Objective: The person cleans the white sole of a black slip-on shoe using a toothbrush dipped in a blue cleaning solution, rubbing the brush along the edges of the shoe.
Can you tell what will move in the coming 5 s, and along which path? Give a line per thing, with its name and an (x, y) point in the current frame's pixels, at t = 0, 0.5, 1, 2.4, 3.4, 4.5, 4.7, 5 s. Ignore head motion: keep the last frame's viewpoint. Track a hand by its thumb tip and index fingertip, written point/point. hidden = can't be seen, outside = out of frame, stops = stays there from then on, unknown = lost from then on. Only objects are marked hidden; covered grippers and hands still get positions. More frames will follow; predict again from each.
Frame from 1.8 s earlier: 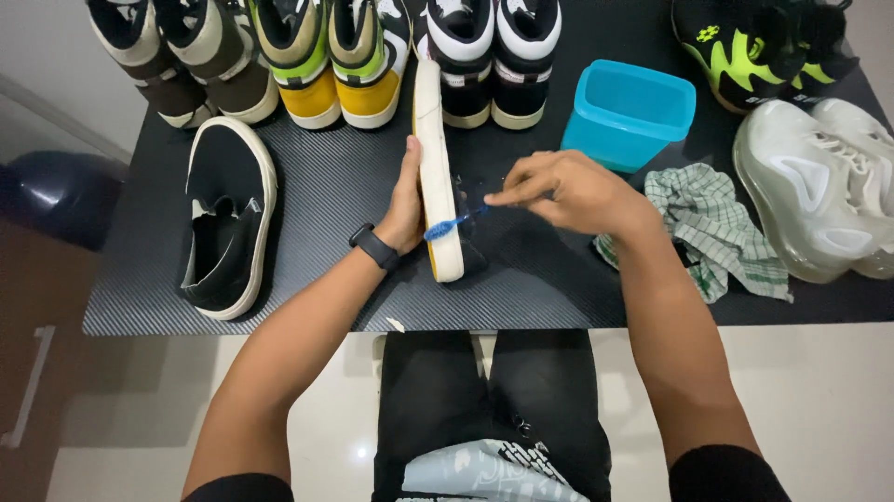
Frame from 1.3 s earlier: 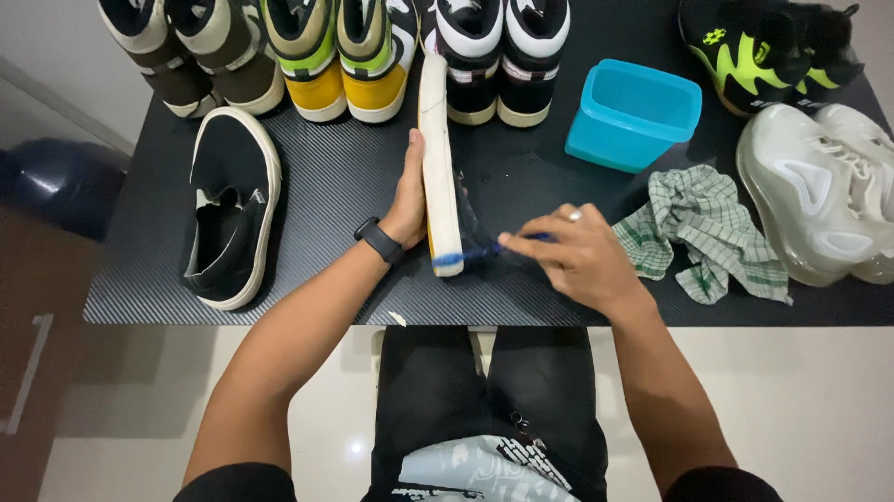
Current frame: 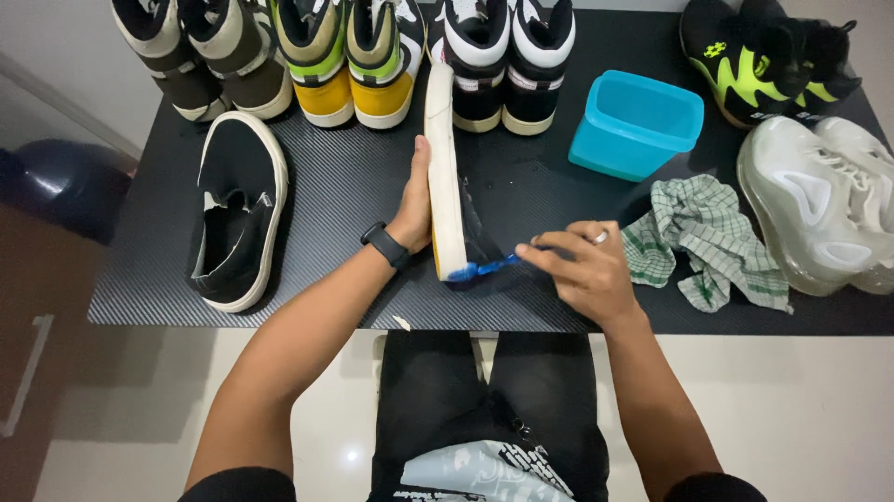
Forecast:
black slip-on shoe with white sole: (448, 176) (448, 175) (448, 177) (450, 179) (457, 190) (457, 191) (461, 190) (467, 195)
blue toothbrush: (508, 259) (505, 241) (501, 227) (494, 146) (525, 110) (512, 123) (521, 117) (529, 115)
left hand: (422, 132)/(458, 166) (425, 140)/(459, 166) (426, 140)/(462, 168) (420, 149)/(462, 181) (425, 152)/(478, 193) (415, 159)/(493, 176) (421, 158)/(495, 180) (446, 156)/(488, 190)
right hand: (548, 245)/(517, 252) (547, 234)/(518, 232) (545, 233)/(513, 225) (537, 158)/(509, 145) (559, 143)/(541, 116) (529, 156)/(520, 130) (540, 156)/(531, 130) (555, 148)/(543, 132)

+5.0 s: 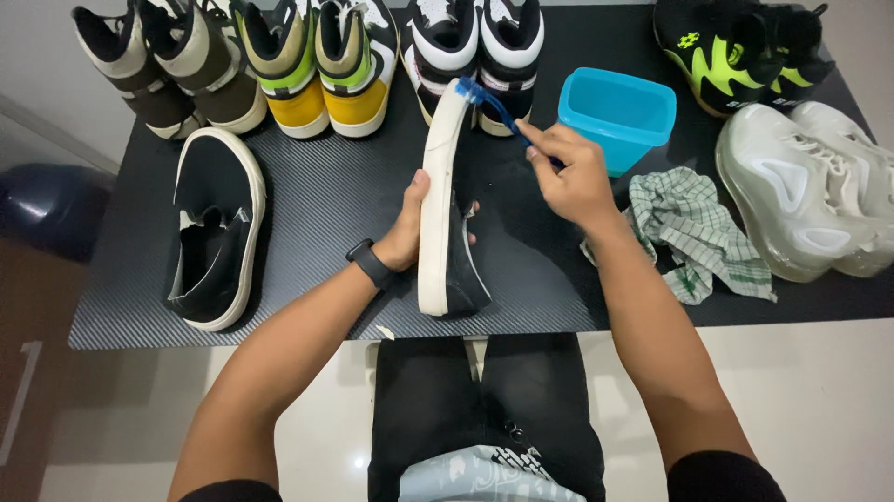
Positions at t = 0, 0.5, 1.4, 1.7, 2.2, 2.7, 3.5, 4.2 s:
blue toothbrush: (506, 116) (507, 126) (496, 127) (499, 131) (491, 149) (491, 146) (470, 175) (498, 134)
left hand: (423, 162)/(469, 193) (447, 177)/(474, 195) (398, 155)/(481, 176) (401, 154)/(483, 177) (403, 156)/(487, 175) (401, 154)/(488, 176) (400, 159)/(482, 177) (404, 156)/(491, 181)
right hand: (533, 147)/(520, 132) (550, 150)/(525, 132) (536, 149)/(516, 130) (537, 148)/(518, 128) (530, 154)/(506, 143) (529, 155)/(503, 141) (513, 176)/(493, 169) (536, 147)/(516, 130)

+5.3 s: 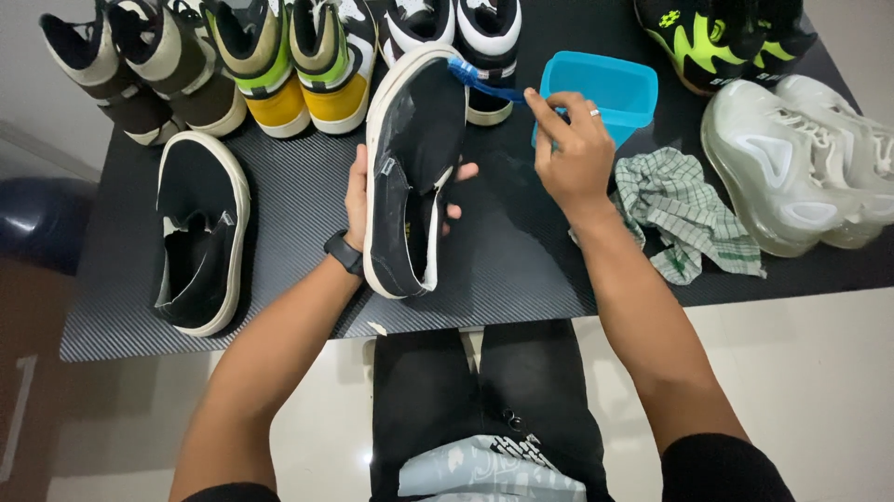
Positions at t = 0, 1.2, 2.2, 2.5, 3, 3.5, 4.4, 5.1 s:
black slip-on shoe with white sole: (412, 172) (414, 172) (419, 176) (408, 167) (408, 172) (404, 169) (397, 147) (401, 151)
blue toothbrush: (506, 92) (483, 121) (475, 121) (458, 155) (464, 145) (446, 175) (448, 178) (447, 193)
left hand: (361, 148)/(460, 156) (361, 145)/(456, 155) (364, 148)/(457, 162) (356, 145)/(450, 153) (357, 140)/(438, 143) (363, 135)/(420, 140) stops
right hand: (546, 115)/(529, 93) (521, 140)/(499, 120) (514, 139)/(491, 122) (496, 159)/(476, 150) (504, 155)/(485, 141) (482, 174)/(465, 167) (479, 176)/(464, 168) (477, 183)/(457, 184)

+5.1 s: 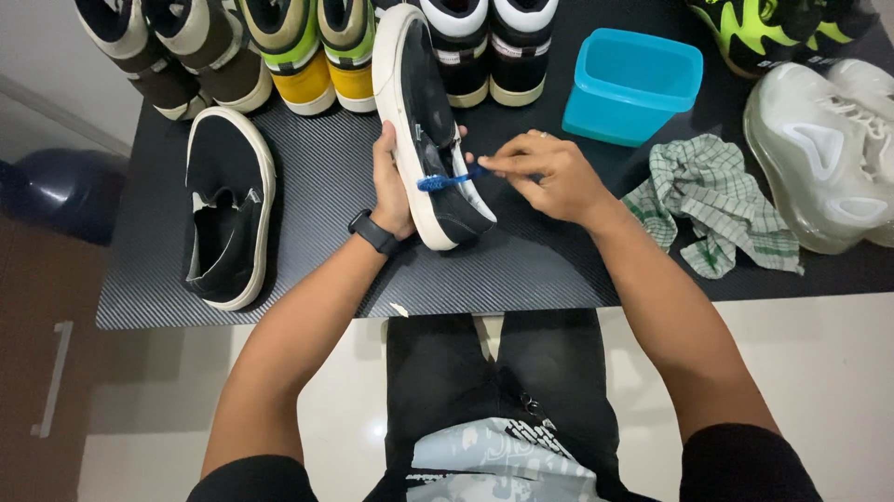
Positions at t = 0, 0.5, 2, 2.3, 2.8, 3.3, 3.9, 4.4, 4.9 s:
blue toothbrush: (471, 174) (471, 178) (473, 179) (484, 186) (504, 206) (479, 167) (468, 151) (469, 140) (472, 153)
left hand: (384, 121)/(451, 116) (384, 119)/(448, 117) (372, 111)/(435, 109) (374, 115)/(436, 116) (368, 112)/(432, 113) (378, 116)/(444, 119) (376, 106)/(440, 135) (390, 118)/(452, 132) (388, 126)/(451, 126)
right hand: (502, 164)/(482, 165) (501, 168)/(481, 169) (513, 160)/(489, 167) (523, 161)/(499, 175) (531, 174)/(513, 186) (508, 156)/(494, 157) (502, 157)/(484, 147) stops

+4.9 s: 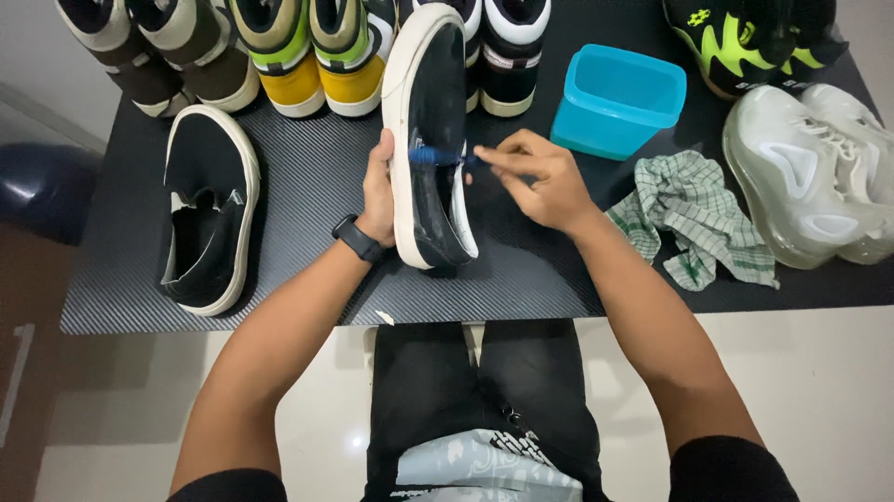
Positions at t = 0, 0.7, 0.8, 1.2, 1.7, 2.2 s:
black slip-on shoe with white sole: (427, 138) (431, 148) (437, 158) (434, 167) (440, 175) (441, 180)
blue toothbrush: (465, 159) (470, 147) (485, 121) (514, 89) stops
left hand: (383, 128)/(445, 131) (391, 126)/(443, 163) (400, 131)/(445, 171) (401, 141)/(442, 190) (413, 142)/(459, 197) (423, 148)/(460, 197)
right hand: (495, 165)/(480, 153) (506, 160)/(489, 147) (516, 148)/(502, 127) (528, 134)/(523, 108) (543, 127)/(535, 98) (550, 118)/(539, 97)

